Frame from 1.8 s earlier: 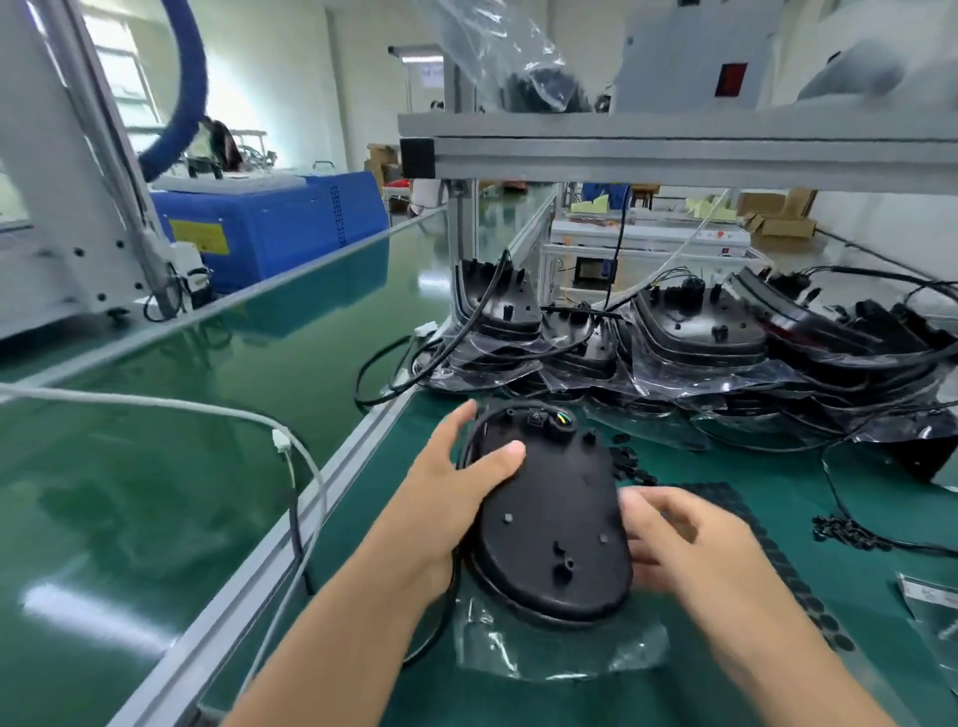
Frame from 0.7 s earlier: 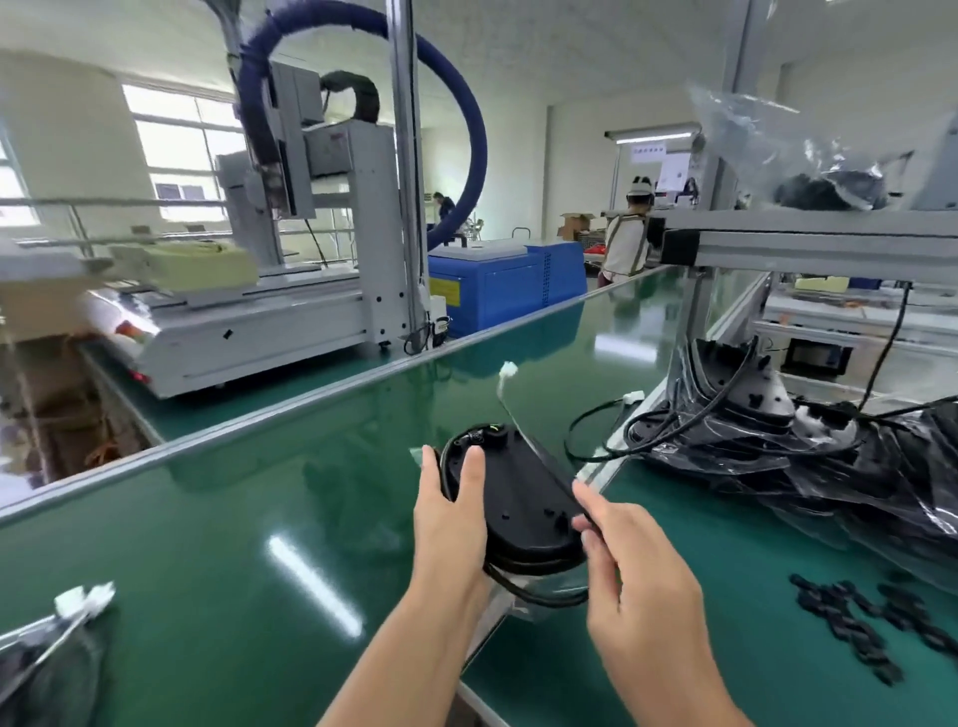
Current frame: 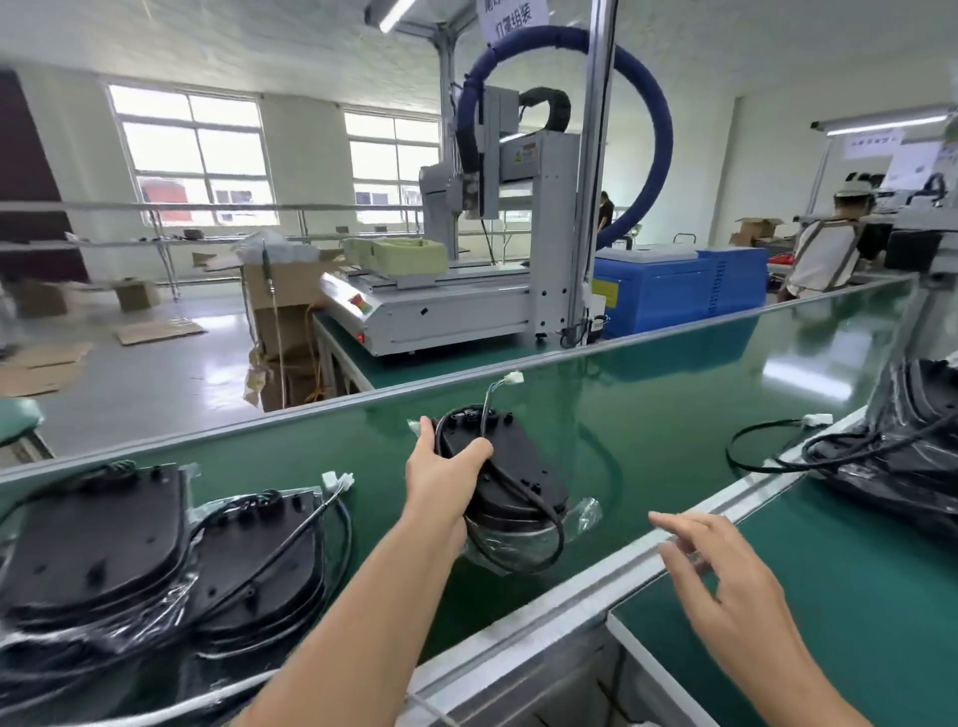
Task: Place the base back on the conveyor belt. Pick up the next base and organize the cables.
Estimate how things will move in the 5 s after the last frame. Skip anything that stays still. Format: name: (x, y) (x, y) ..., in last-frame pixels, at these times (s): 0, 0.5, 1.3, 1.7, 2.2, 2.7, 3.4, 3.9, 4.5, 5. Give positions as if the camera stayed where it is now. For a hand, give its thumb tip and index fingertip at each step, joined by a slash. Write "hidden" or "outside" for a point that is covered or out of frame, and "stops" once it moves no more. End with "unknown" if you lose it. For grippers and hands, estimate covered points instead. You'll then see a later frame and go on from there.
black plastic base with cable: (506, 477) (385, 525) (412, 545) (424, 521) hidden hidden hidden hidden hidden hidden
black plastic base with cable: (931, 396) (931, 396) (931, 396) (931, 396) outside outside outside outside outside outside
left hand: (485, 447)/(425, 417) (370, 480)/(304, 450) (416, 465)/(401, 464) (716, 458)/(702, 462) outside/(885, 394) outside/(911, 371) outside outside (851, 459)/(849, 464) (928, 375)/(953, 395)
right hand: (663, 552)/(645, 523) (723, 555)/(707, 534) (739, 551)/(720, 531) (863, 560)/(852, 534) outside outside outside outside (943, 558)/(938, 529) (951, 503)/(912, 489)

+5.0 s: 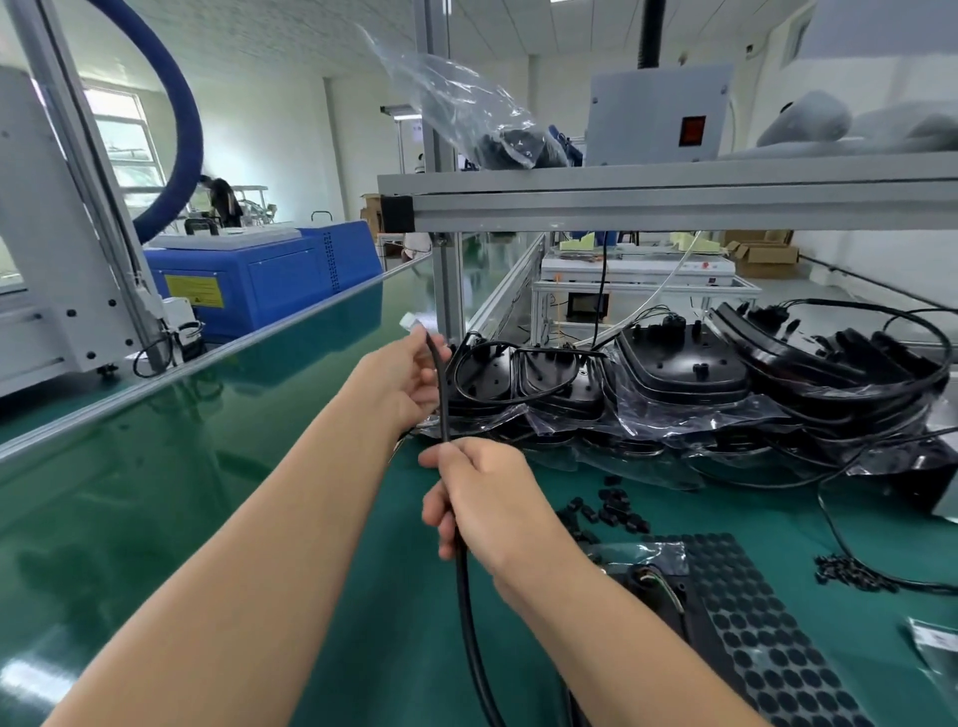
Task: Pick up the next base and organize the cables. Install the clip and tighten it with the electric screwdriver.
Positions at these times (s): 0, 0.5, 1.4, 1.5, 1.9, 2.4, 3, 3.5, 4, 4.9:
black plastic base with cable: (651, 660) (651, 660) (660, 683) (660, 690) (657, 692) (666, 705) (665, 707) (664, 710) (665, 715) (671, 720)
small black cable clip: hidden hidden hidden hidden hidden hidden (566, 538) (552, 512) (633, 523) (630, 550)
left hand: (430, 329)/(449, 342) (386, 328)/(396, 331) (460, 370)/(489, 430) (441, 357)/(448, 413) (381, 393)/(392, 432) (556, 516)/(567, 513) (577, 544)/(565, 528) (559, 529)/(562, 506) (632, 516)/(636, 526) (634, 535)/(633, 545)
right hand: (446, 456)/(414, 460) (463, 409)/(449, 426) (562, 321)/(565, 377) (571, 333)/(579, 385) (620, 460)/(607, 495) (631, 573)/(646, 593) (692, 592)/(653, 570) (670, 573)/(650, 571) (651, 569)/(657, 580) (645, 566)/(661, 587)

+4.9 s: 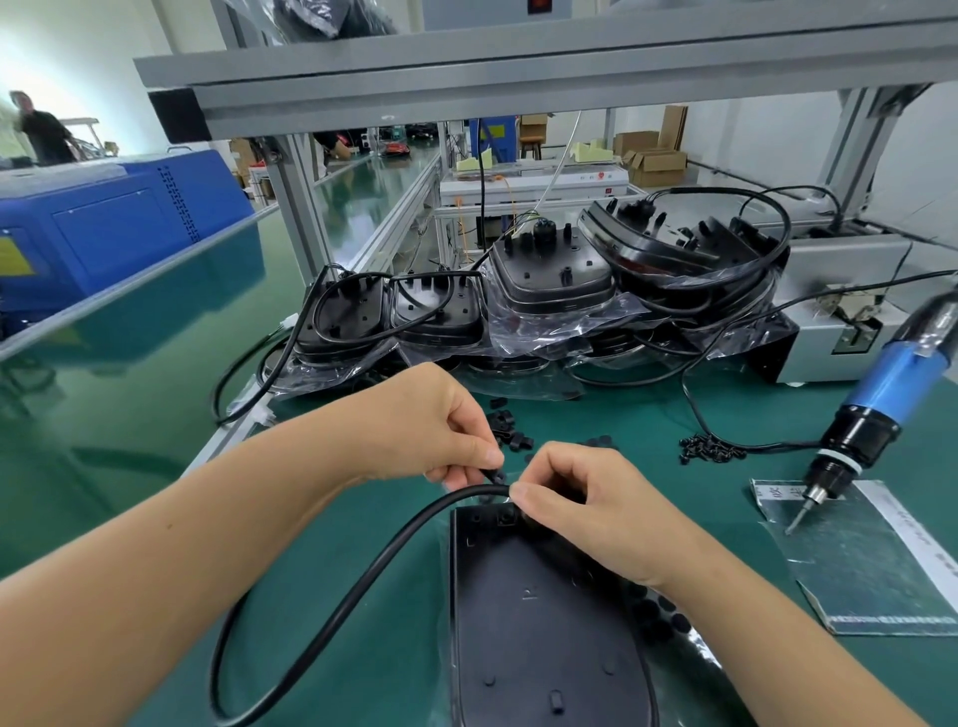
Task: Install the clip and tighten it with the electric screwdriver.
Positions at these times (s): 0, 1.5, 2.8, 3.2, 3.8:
blue electric screwdriver: (886, 393) (886, 393) (907, 368) (929, 226) (915, 211)
small black cable clip: (494, 475) (503, 519) hidden hidden hidden
small black screw: hidden hidden hidden (608, 397) (549, 370)
left hand: (498, 459)/(496, 470) (513, 498)/(515, 498) (682, 424)/(672, 439) (593, 371)/(613, 372) (554, 375)/(581, 379)
right hand: (510, 487)/(523, 507) (527, 482)/(525, 485) (855, 366)/(829, 379) (770, 238)/(787, 242) (763, 197)/(769, 207)

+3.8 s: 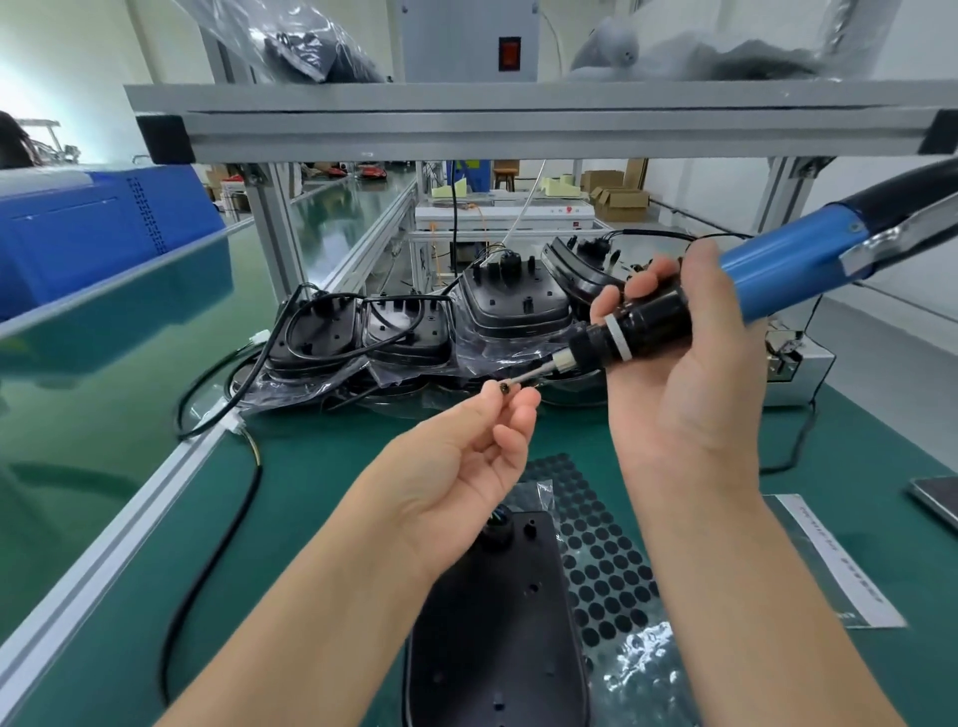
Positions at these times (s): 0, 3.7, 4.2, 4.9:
blue electric screwdriver: (778, 270) (467, 342) stops
small black screw: (504, 388) (440, 513) (441, 515) (452, 523)
left hand: (509, 392)/(533, 396) (469, 514)/(447, 518) (466, 515)/(453, 519) (470, 515)/(457, 519)
right hand: (678, 249)/(684, 257) (529, 312)/(439, 362) (528, 317)/(440, 364) (521, 308)/(429, 371)

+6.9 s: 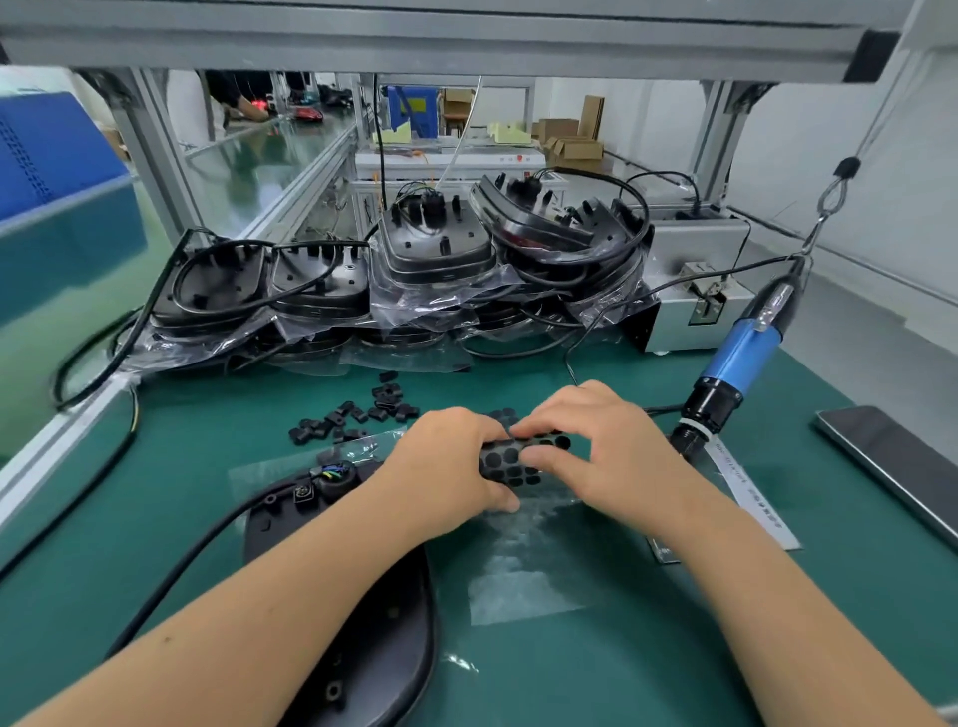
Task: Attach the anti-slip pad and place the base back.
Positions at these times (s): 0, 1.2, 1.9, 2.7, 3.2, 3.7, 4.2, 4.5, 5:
sheet of black anti-slip pads: (519, 480) (508, 478) (512, 481) (507, 477) (510, 477) (522, 493) (470, 450) stops
round black anti-slip pad: hidden hidden hidden hidden (511, 444) (514, 432) (370, 530) stops
left hand: (526, 497)/(505, 464) (518, 456)/(511, 448) (522, 454)/(511, 447) (520, 443)/(507, 441) (522, 443)/(505, 439) (514, 481)/(483, 448) (281, 405)/(294, 396) (310, 424)/(324, 417) (314, 428)/(328, 423)
right hand: (518, 451)/(509, 433) (515, 447)/(515, 443) (515, 451)/(517, 448) (528, 440)/(531, 443) (525, 443)/(529, 444) (515, 431)/(512, 441) (365, 520)/(368, 535) (369, 525)/(366, 541) (375, 527)/(369, 543)

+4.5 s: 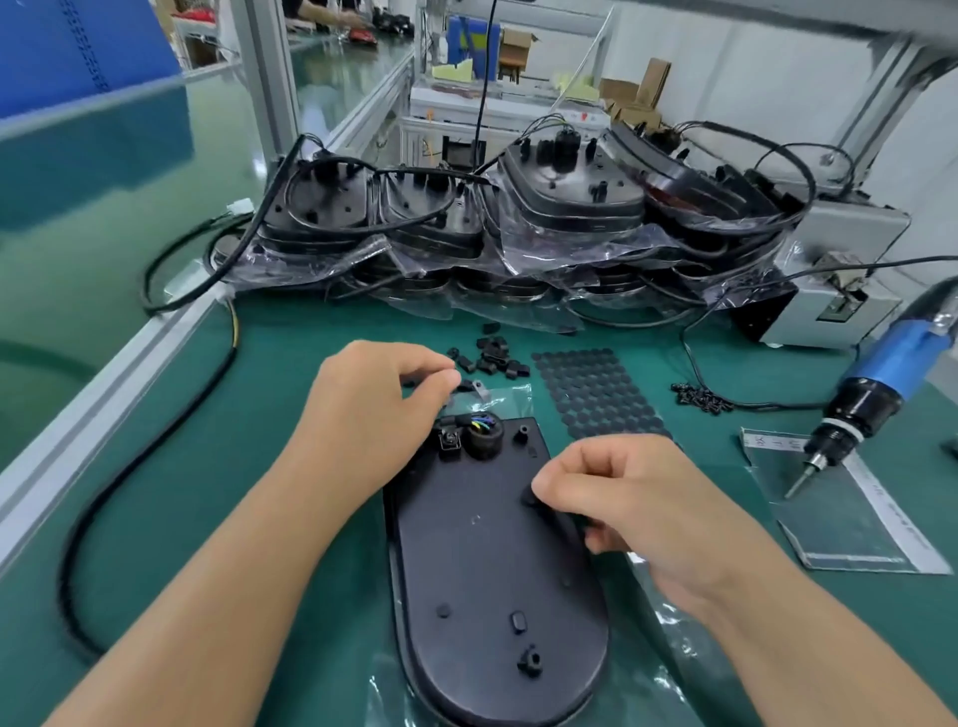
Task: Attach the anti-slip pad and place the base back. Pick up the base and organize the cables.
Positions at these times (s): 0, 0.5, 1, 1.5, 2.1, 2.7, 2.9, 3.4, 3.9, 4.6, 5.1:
black plastic base with cable: (494, 570) (494, 570) (494, 570) (494, 570) (494, 570) (487, 555) (462, 521) (46, 497) outside outside hidden
left hand: (449, 366)/(459, 361) (451, 371)/(461, 368) (448, 374)/(461, 373) (441, 385)/(450, 394) (115, 440)/(91, 460) (427, 480)/(437, 480) (395, 461)/(387, 449) outside unknown
right hand: (523, 484)/(528, 500) (530, 487)/(532, 504) (529, 495)/(531, 499) (527, 471)/(551, 459) (560, 459)/(561, 466) (527, 483)/(547, 454) (509, 435)/(527, 416) (93, 389)/(118, 381) outside outside (456, 350)/(436, 343)

